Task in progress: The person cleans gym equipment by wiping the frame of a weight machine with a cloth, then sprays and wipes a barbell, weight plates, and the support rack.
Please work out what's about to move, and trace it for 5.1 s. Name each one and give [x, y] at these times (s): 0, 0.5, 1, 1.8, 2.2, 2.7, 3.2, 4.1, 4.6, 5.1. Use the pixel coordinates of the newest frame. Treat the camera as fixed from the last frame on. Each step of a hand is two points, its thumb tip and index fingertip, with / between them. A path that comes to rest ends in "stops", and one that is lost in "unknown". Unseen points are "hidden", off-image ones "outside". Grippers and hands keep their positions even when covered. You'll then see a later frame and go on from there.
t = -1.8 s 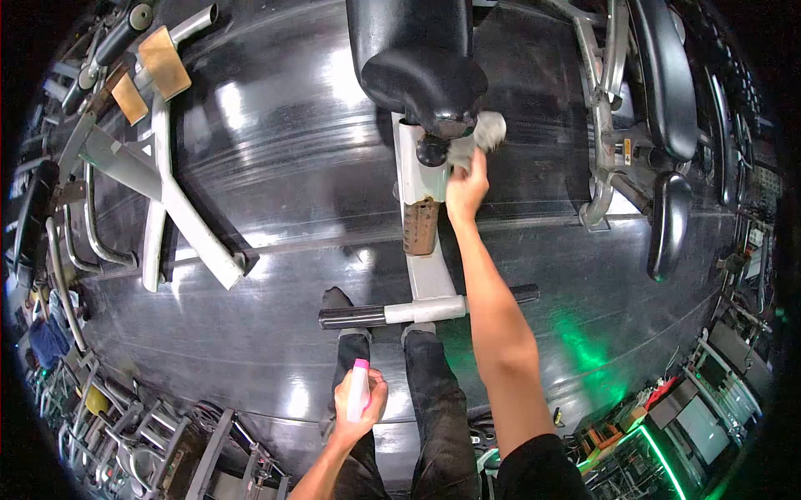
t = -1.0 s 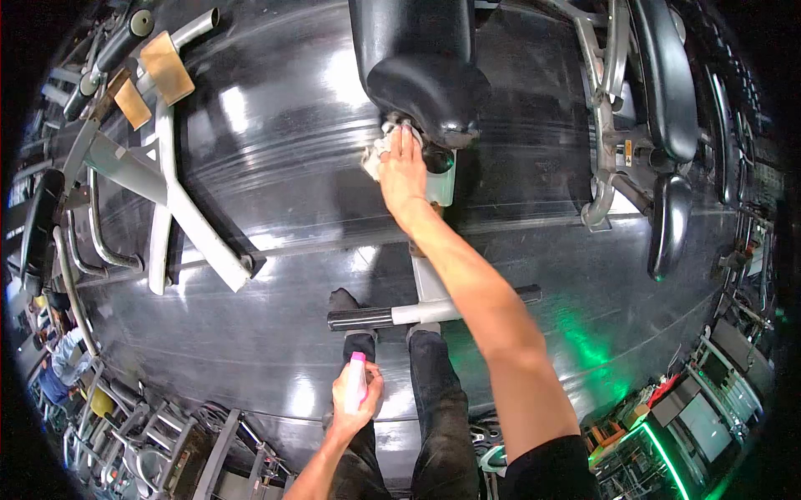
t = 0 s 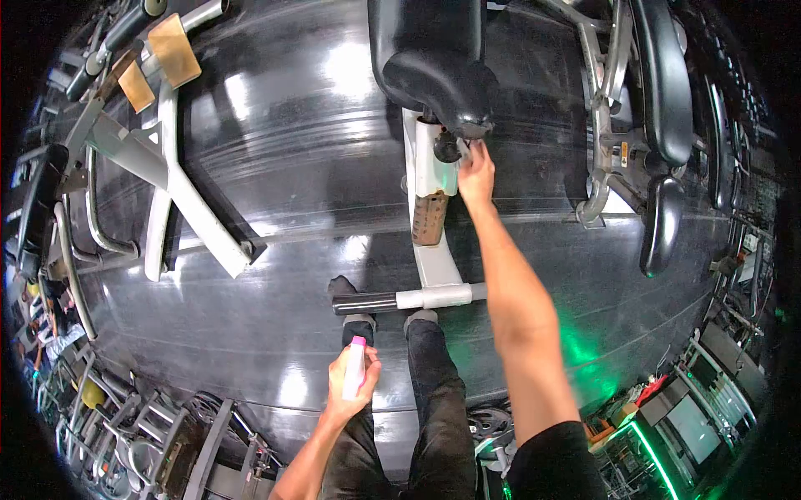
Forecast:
gray cleaning cloth: [463, 149] [390, 173] [433, 188] [402, 213] [499, 124] [420, 194] [394, 160] [454, 215] [395, 117] [407, 207]
pink and white spray bottle: [354, 367] [352, 372] [348, 373] [360, 371] [361, 370] [373, 364] [364, 367] [365, 363] [349, 364] [351, 369]
left hand: [377, 361]/[372, 351] [373, 362]/[368, 355] [370, 365]/[364, 356] [385, 362]/[380, 352] [384, 363]/[380, 353] [395, 356]/[389, 345] [387, 356]/[382, 346] [388, 355]/[383, 345] [372, 354]/[367, 345] [374, 359]/[370, 350]
right hand: [469, 153]/[473, 134] [413, 186]/[403, 161] [453, 197]/[447, 182] [420, 212]/[421, 204] [469, 152]/[468, 133] [430, 218]/[424, 198] [406, 176]/[409, 163] [451, 211]/[456, 205] [402, 142]/[401, 124] [424, 221]/[421, 213]

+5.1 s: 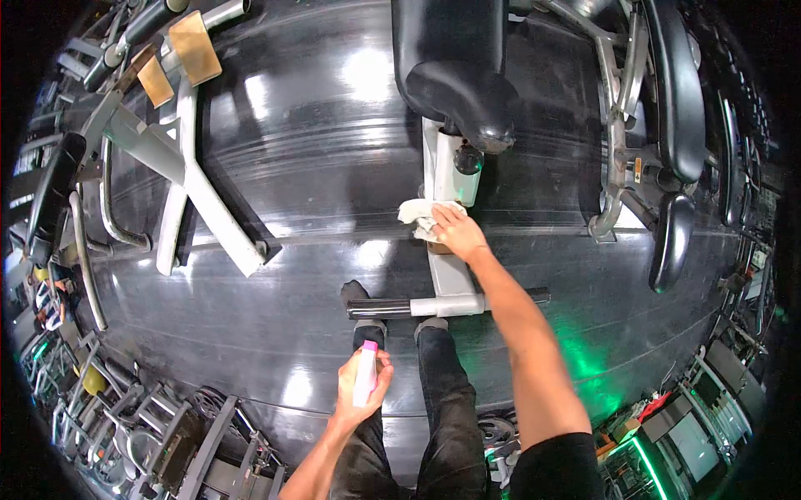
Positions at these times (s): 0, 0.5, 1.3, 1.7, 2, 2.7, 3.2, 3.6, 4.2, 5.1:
gray cleaning cloth: [424, 216] [522, 229] [367, 290] [394, 356] [415, 313] [392, 304] [410, 276] [388, 297] [360, 320] [472, 302]
pink and white spray bottle: [365, 372] [359, 386] [297, 401] [291, 409] [292, 419] [290, 420] [275, 416] [268, 410] [284, 407] [348, 417]
left hand: [388, 364]/[385, 355] [380, 379]/[376, 370] [317, 396]/[315, 391] [312, 407]/[309, 401] [313, 416]/[309, 410] [313, 419]/[310, 410] [299, 415]/[296, 407] [291, 410]/[288, 401] [309, 412]/[305, 402] [369, 414]/[369, 406]
right hand: [441, 230]/[438, 222] [528, 233]/[531, 222] [359, 308]/[359, 300] [401, 351]/[401, 346] [396, 316]/[406, 313] [383, 312]/[386, 302] [404, 311]/[410, 295] [398, 327]/[402, 312] [378, 330]/[384, 315] [482, 319]/[491, 305]

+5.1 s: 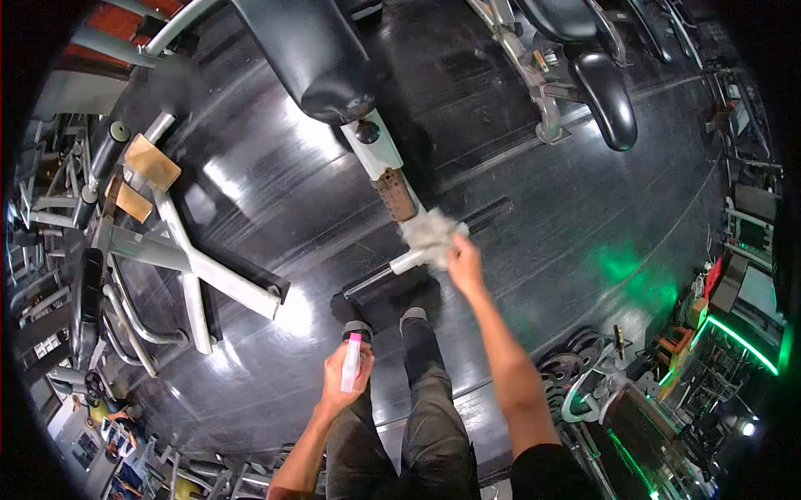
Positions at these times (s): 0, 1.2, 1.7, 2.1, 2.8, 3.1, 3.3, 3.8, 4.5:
gray cleaning cloth: [432, 236] [431, 231] [489, 195] [399, 245] [409, 214] [397, 234] [402, 244] [449, 353] [587, 454]
pink and white spray bottle: [352, 362] [389, 340] [399, 347] [388, 344] [352, 337] [347, 351] [333, 378] [311, 482] outside
left hand: [370, 355]/[365, 347] [406, 333]/[404, 323] [415, 339]/[414, 328] [406, 336]/[402, 326] [369, 326]/[363, 318] [364, 339]/[358, 331] [354, 366]/[347, 360] [339, 482]/[337, 471] outside
right hand: [448, 246]/[451, 231] [448, 250]/[448, 240] [501, 202]/[499, 195] [412, 248]/[407, 248] [418, 211]/[416, 209] [409, 237]/[404, 232] [411, 244]/[408, 240] [463, 339]/[454, 334] [604, 456]/[607, 432]

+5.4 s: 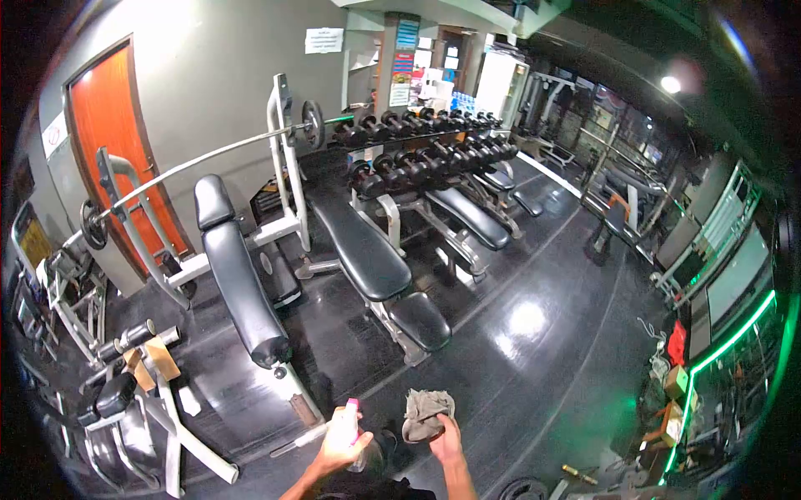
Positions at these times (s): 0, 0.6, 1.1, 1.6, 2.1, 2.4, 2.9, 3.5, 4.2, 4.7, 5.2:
gray cleaning cloth: [427, 414] [425, 316] [393, 266] [360, 224] [308, 198] [296, 193] [281, 178] [275, 165] [263, 167] [266, 168] [255, 155]
pink and white spray bottle: [350, 429] [353, 319] [340, 271] [320, 235] [273, 211] [255, 204] [240, 189] [221, 170] [214, 168] [229, 157] [230, 157]
left hand: [370, 435]/[356, 404] [366, 316]/[356, 298] [350, 269]/[339, 259] [329, 228]/[315, 228] [281, 210]/[269, 201] [263, 200]/[254, 196] [245, 186]/[239, 183] [225, 165]/[220, 166] [219, 162]/[215, 162] [235, 153]/[233, 154] [236, 154]/[233, 153]
right hand: [438, 413]/[434, 402] [435, 314]/[430, 306] [401, 261]/[396, 257] [368, 219]/[359, 220] [318, 190]/[309, 195] [306, 186]/[297, 188] [288, 172]/[281, 174] [281, 159]/[275, 160] [270, 161]/[265, 163] [273, 161]/[269, 162] [258, 152]/[255, 154]

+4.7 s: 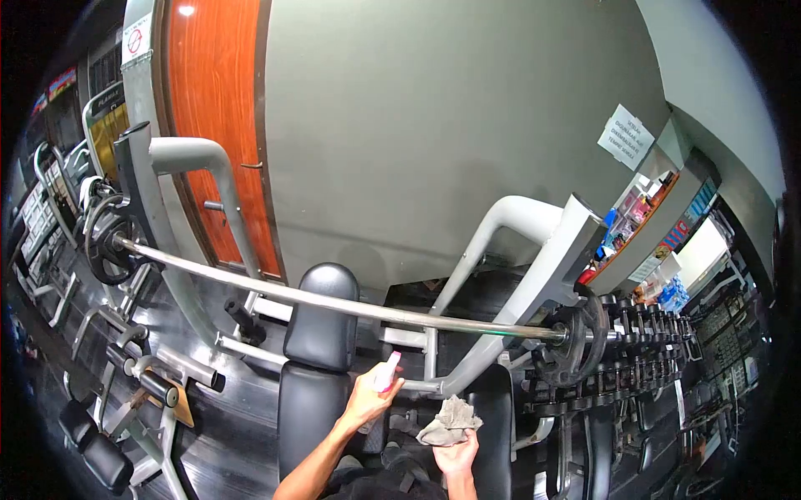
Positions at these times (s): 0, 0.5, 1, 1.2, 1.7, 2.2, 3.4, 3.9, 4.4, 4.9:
gray cleaning cloth: [449, 422] [444, 382] [314, 296] [327, 304] [450, 326] [368, 343] [359, 246] [380, 299] [441, 316] [401, 369]
pink and white spray bottle: [387, 376] [387, 393] [331, 425] [330, 422] [354, 423] [340, 424] [338, 423] [336, 425] [340, 417] [334, 411]
left hand: [404, 379]/[399, 369] [405, 394]/[401, 381] [348, 421]/[342, 410] [349, 420]/[343, 409] [370, 426]/[367, 414] [359, 423]/[355, 410] [358, 422]/[353, 410] [356, 425]/[351, 413] [360, 416]/[354, 404] [353, 408]/[349, 396]
right hand: [468, 425]/[460, 408] [453, 383]/[445, 370] [318, 306]/[306, 289] [332, 318]/[323, 304] [467, 344]/[455, 330] [385, 334]/[372, 327] [361, 278]/[362, 259] [398, 307]/[385, 293] [448, 343]/[441, 321] [409, 362]/[407, 364]

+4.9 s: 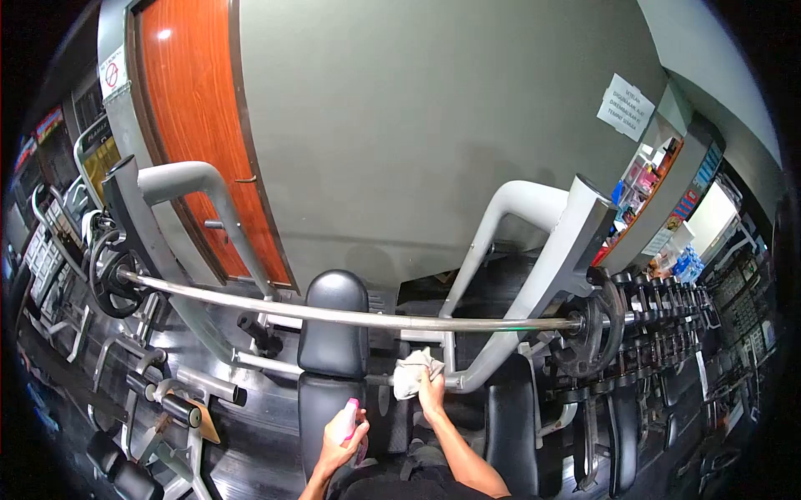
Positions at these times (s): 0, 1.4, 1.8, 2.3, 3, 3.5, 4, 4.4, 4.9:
gray cleaning cloth: [416, 372] [365, 340] [493, 342] [365, 312] [432, 330] [477, 418] [505, 406] [515, 389] [536, 342]
pink and white spray bottle: [348, 425] [338, 440] [338, 435] [346, 438] [354, 430] [415, 402] [464, 372] [467, 370] [452, 379]
left hand: [366, 421]/[361, 409] [357, 433]/[354, 425] [357, 434]/[352, 422] [366, 436]/[361, 424] [375, 428]/[371, 416] [441, 422]/[434, 391] [476, 375]/[472, 368] [479, 375]/[475, 368] [467, 383]/[467, 372]
right hand: [422, 365]/[421, 367] [385, 331]/[380, 325] [499, 343]/[490, 333] [363, 327]/[357, 307] [450, 347]/[439, 333] [489, 417]/[491, 408] [517, 409]/[517, 400] [527, 392]/[526, 384] [525, 357]/[536, 341]

